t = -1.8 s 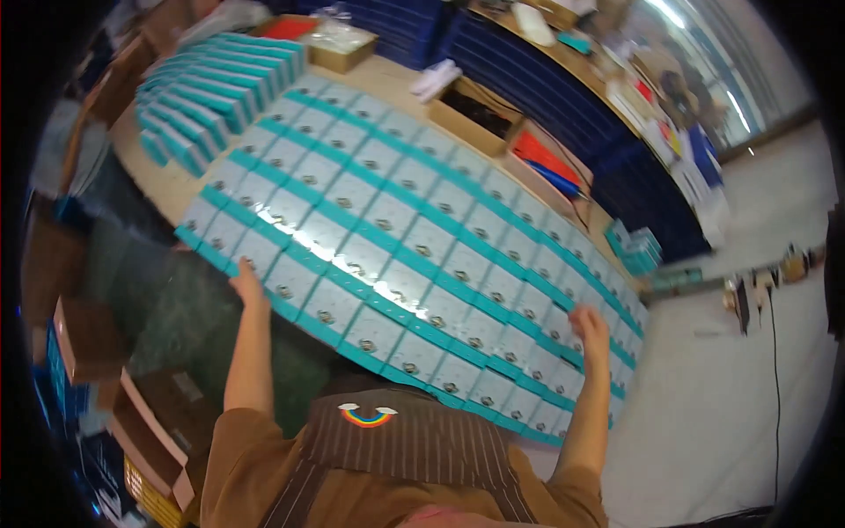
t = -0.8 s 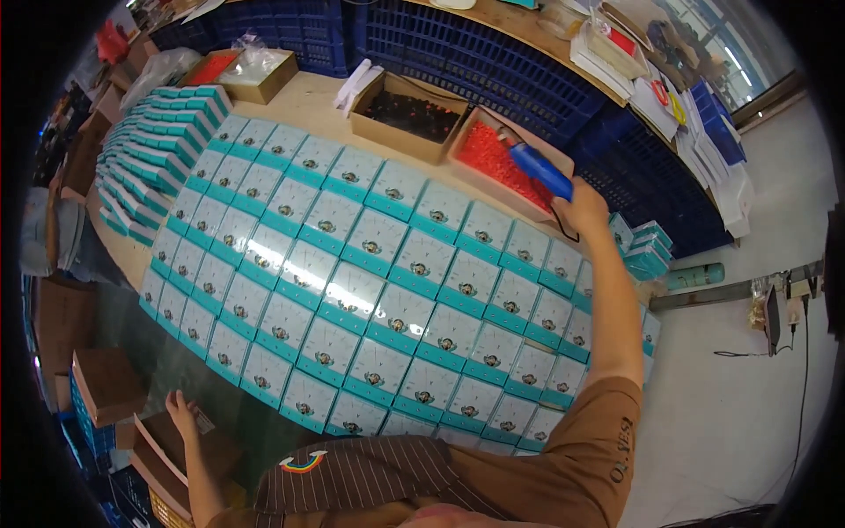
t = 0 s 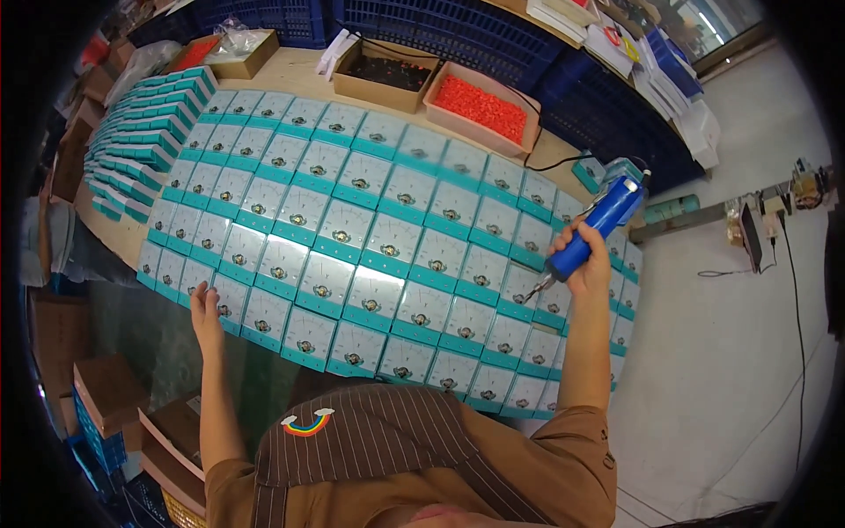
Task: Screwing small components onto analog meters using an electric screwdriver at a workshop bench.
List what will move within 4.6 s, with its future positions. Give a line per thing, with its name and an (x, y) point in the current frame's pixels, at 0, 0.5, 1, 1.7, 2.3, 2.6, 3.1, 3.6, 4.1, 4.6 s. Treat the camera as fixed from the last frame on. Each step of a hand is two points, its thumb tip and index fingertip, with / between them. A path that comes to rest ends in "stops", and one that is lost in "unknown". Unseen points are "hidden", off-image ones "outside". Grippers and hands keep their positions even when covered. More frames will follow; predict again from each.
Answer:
blue electric screwdriver: (594, 228) (543, 285) (484, 319) (481, 323) (482, 321) (481, 324) (485, 323) (540, 358) (563, 332) (625, 361)
handful of small black knobs: hidden hidden hidden hidden (403, 76) (394, 59) (357, 136) (391, 276) (415, 305) (523, 356)
left hand: (208, 291)/(203, 282) (269, 232)/(274, 223) (387, 80)/(387, 81) (425, 83)/(429, 75) (413, 72)/(411, 75) (400, 49)/(407, 53) (367, 123)/(375, 123) (408, 261)/(419, 270) (434, 289)/(443, 295) (537, 340)/(541, 342)
right hand: (583, 225)/(579, 222) (533, 276)/(528, 281) (483, 309)/(476, 312) (479, 322)/(471, 322) (479, 320)/(469, 321) (478, 322)/(469, 322) (484, 317)/(476, 309) (535, 343)/(549, 322) (571, 315)/(574, 297) (639, 354)/(629, 340)

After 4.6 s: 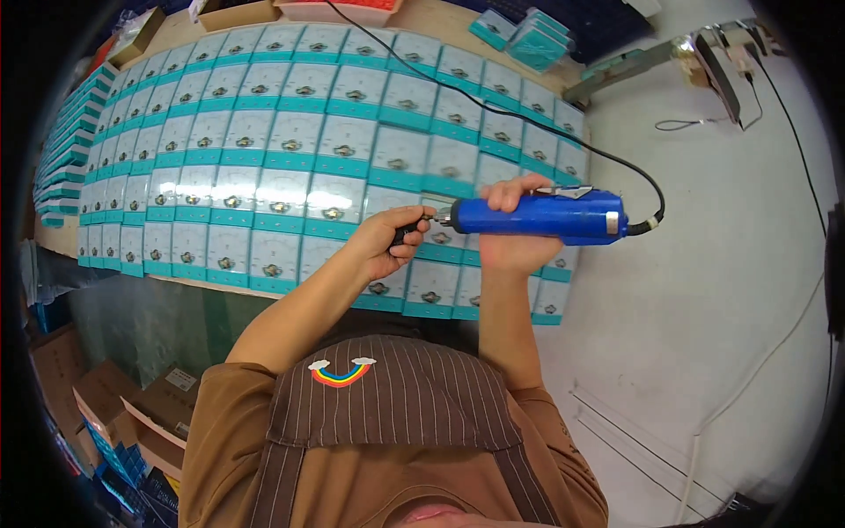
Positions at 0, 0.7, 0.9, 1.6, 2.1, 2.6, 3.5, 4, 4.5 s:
blue electric screwdriver: (539, 216) (601, 206) (639, 169) (610, 133) (615, 138) (610, 136) (541, 163) (459, 157) (422, 162)
handful of small black knobs: (404, 232) (488, 227) (486, 201) (463, 182) (466, 175) (464, 174) (363, 155) (177, 48) hidden
left hand: (418, 208)/(428, 212) (498, 208)/(504, 214) (500, 181)/(506, 194) (472, 164)/(479, 178) (476, 159)/(484, 171) (474, 160)/(480, 168) (361, 124)/(370, 137) (175, 23)/(179, 29) unknown
right hand: (564, 206)/(535, 181) (622, 199)/(604, 187) (656, 170)/(639, 145) (631, 133)/(610, 116) (635, 137)/(614, 118) (629, 137)/(608, 120) (551, 148)/(538, 146) (471, 138)/(450, 140) (447, 138)/(416, 145)

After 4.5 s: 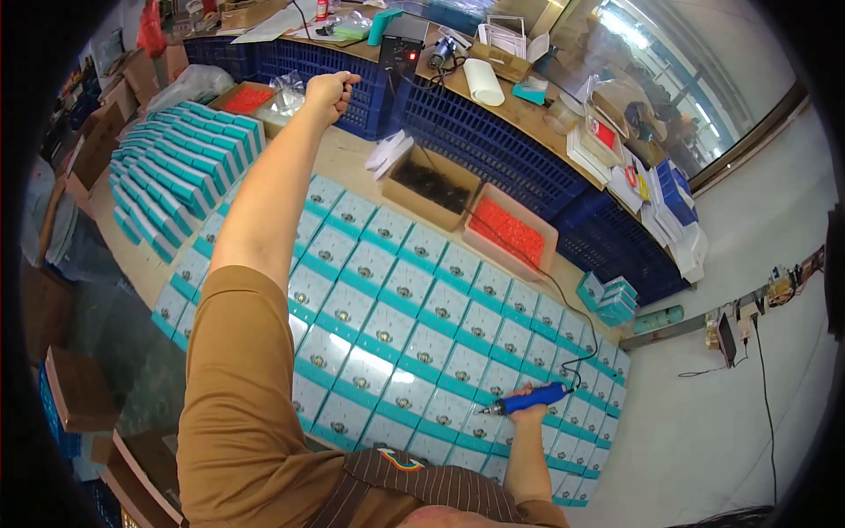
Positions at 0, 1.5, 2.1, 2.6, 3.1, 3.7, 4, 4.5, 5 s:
blue electric screwdriver: (531, 399) (530, 413) (545, 407) (553, 428) (581, 432) (613, 435) (630, 435) (654, 389) (636, 365)
handful of small black knobs: hidden hidden (367, 320) (427, 395) (471, 412) (540, 451) (560, 445) (568, 407) (563, 406)
left hand: (350, 73)/(358, 77) (390, 47)/(395, 57) (377, 303)/(383, 308) (438, 378)/(443, 387) (481, 399)/(486, 405) (552, 438)/(550, 443) (572, 433)/(569, 437) (577, 396)/(576, 401) (571, 396)/(573, 401)
right hand: (551, 385)/(530, 386) (544, 403)/(530, 399) (558, 396)/(546, 393) (564, 416)/(554, 413) (590, 418)/(581, 417) (625, 425)/(617, 423) (643, 427)/(637, 421) (666, 383)/(660, 374) (648, 361)/(637, 350)

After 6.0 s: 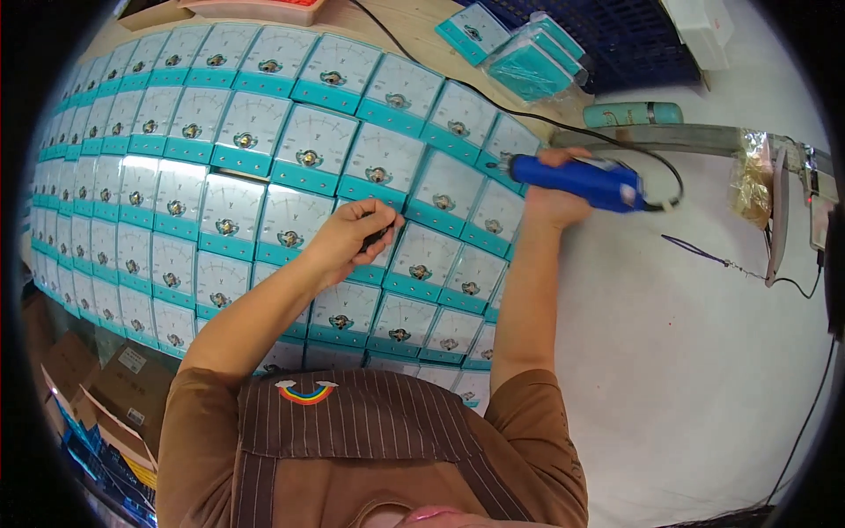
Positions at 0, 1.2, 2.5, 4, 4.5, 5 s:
blue electric screwdriver: (574, 180) (508, 137) (498, 193) (461, 146) (472, 105) (408, 92)
handful of small black knobs: (376, 236) (364, 219) (359, 206) (314, 201) (315, 178) (316, 201)
left hand: (391, 210)/(397, 223) (376, 187)/(388, 205) (372, 172)/(374, 185) (326, 164)/(338, 167) (320, 145)/(337, 150) (324, 166)/(340, 178)
right hand: (605, 184)/(581, 154) (555, 133)/(501, 100) (550, 179)/(509, 155) (521, 116)/(463, 100) (518, 86)/(460, 61) (454, 72)/(390, 63)

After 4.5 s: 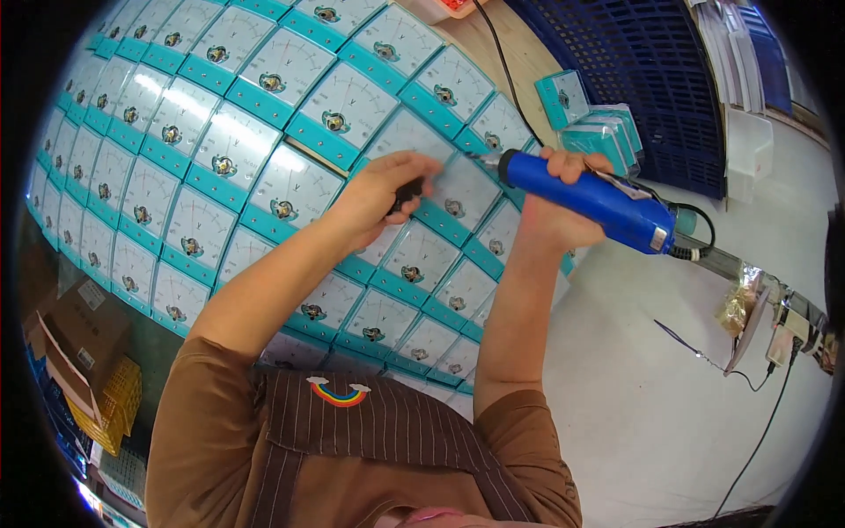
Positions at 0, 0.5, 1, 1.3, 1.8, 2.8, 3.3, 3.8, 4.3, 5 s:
blue electric screwdriver: (586, 199) (541, 163) (586, 233) (565, 262) (572, 181) (532, 138) (480, 12) (404, 3) (456, 127) (419, 127)
handful of small black knobs: (407, 194) (399, 217) (395, 216) (395, 222) (364, 193) (346, 170) (332, 176) (326, 181) (291, 185) (270, 200)
left hand: (425, 164)/(436, 174) (421, 186)/(429, 202) (412, 184)/(425, 198) (416, 186)/(424, 202) (383, 161)/(397, 175) (358, 130)/(368, 143) (338, 137)/(352, 142) (337, 141)/(349, 152) (293, 142)/(302, 159) (272, 155)/(290, 167)
right hand: (623, 199)/(595, 162) (590, 170)/(531, 124) (626, 222)/(613, 200) (618, 252)/(585, 234) (615, 178)/(578, 134) (589, 115)/(545, 97) (549, 4)/outside outside (537, 93)/(453, 60) (483, 92)/(407, 68)

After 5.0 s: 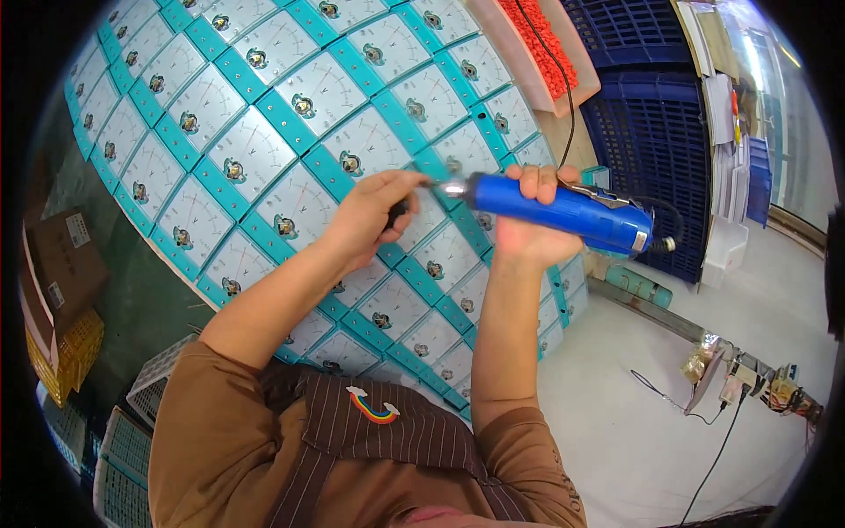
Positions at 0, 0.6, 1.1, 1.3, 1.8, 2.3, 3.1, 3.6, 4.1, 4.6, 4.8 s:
blue electric screwdriver: (558, 211) (499, 179) (561, 281) (566, 289) (529, 259) (568, 323) (545, 305) (574, 365) (570, 353) (561, 339) (577, 370)
handful of small black knobs: (396, 214) (388, 236) (409, 256) (420, 255) (410, 265) (441, 283) (437, 292) (459, 310) (452, 319) (459, 323) (470, 324)
left hand: (415, 177)/(422, 193) (404, 208)/(416, 215) (431, 230)/(438, 237) (438, 232)/(446, 239) (430, 238)/(435, 251) (464, 263)/(466, 273) (457, 269)/(459, 284) (483, 291)/(483, 302) (475, 303)/(474, 311) (483, 308)/(473, 316) (492, 309)/(483, 318)
right hand: (597, 203)/(572, 176) (534, 174)/(468, 140) (607, 275)/(578, 259) (604, 283)/(580, 260) (557, 265)/(518, 216) (600, 320)/(585, 304) (576, 320)/(542, 272) (596, 363)/(592, 353) (586, 361)/(581, 332) (582, 347)/(572, 317) (597, 376)/(595, 360)

